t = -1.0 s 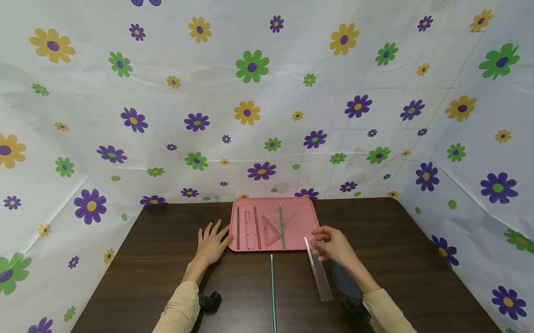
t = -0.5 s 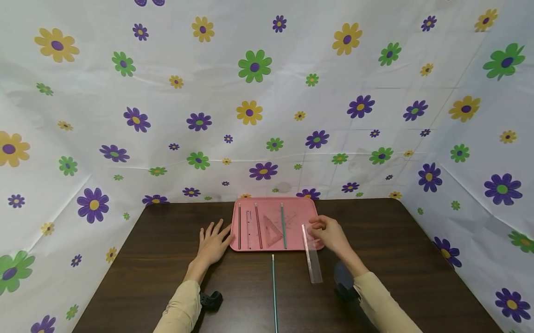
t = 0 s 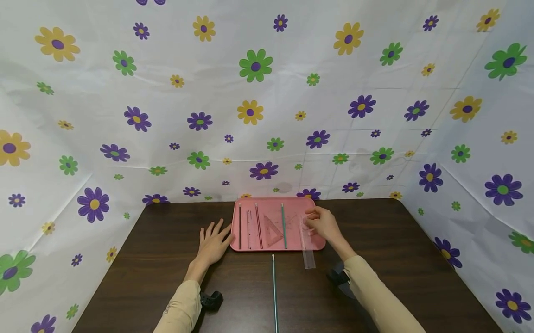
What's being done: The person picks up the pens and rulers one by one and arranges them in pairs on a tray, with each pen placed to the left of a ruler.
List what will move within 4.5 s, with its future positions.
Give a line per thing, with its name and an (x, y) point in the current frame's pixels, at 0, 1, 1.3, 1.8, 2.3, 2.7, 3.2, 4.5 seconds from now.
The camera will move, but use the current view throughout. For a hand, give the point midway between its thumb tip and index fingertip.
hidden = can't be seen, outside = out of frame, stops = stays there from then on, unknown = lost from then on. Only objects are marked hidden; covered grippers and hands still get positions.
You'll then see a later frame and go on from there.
clear straight ruler: (306, 241) (299, 230) (296, 227) (295, 227) stops
right hand: (309, 217) (304, 207) (302, 207) (300, 210) (297, 216) (297, 218) (291, 228) (271, 270)

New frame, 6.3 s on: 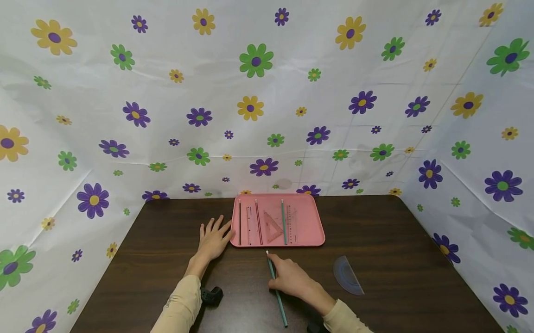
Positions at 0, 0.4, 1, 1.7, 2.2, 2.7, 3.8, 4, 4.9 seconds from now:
green pencil: (276, 289) (282, 276) (296, 248) (301, 233) (301, 227) stops
right hand: (274, 271) (279, 257) (295, 231) (300, 219) (302, 215) (301, 213) (304, 212) (306, 216) (311, 228)

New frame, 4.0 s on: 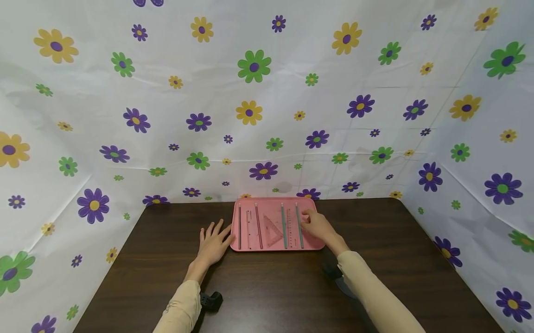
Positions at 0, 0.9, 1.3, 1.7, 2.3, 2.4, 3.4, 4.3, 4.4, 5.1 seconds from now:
clear semicircular protractor: (345, 286) (345, 286) (345, 286) (345, 286) (345, 286) (345, 286) (345, 278) (341, 270) (340, 267) (333, 251)
right hand: (306, 219) (311, 232) (320, 247) (331, 261) (340, 276) (340, 276) (341, 281) (341, 275) (340, 271) (333, 253)

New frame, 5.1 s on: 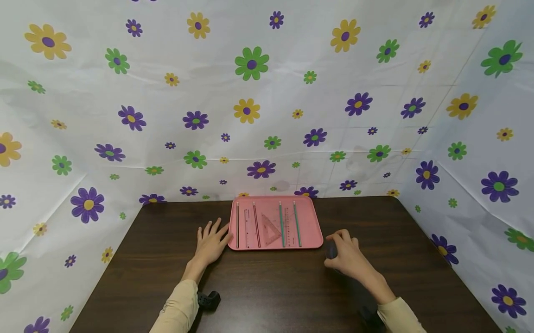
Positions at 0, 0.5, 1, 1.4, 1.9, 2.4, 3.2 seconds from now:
clear semicircular protractor: (332, 251) (324, 237) (316, 230) (310, 226) (305, 223) (304, 223) hidden
right hand: (331, 252) (323, 241) (315, 232) (309, 226) (304, 221) (304, 223) unknown

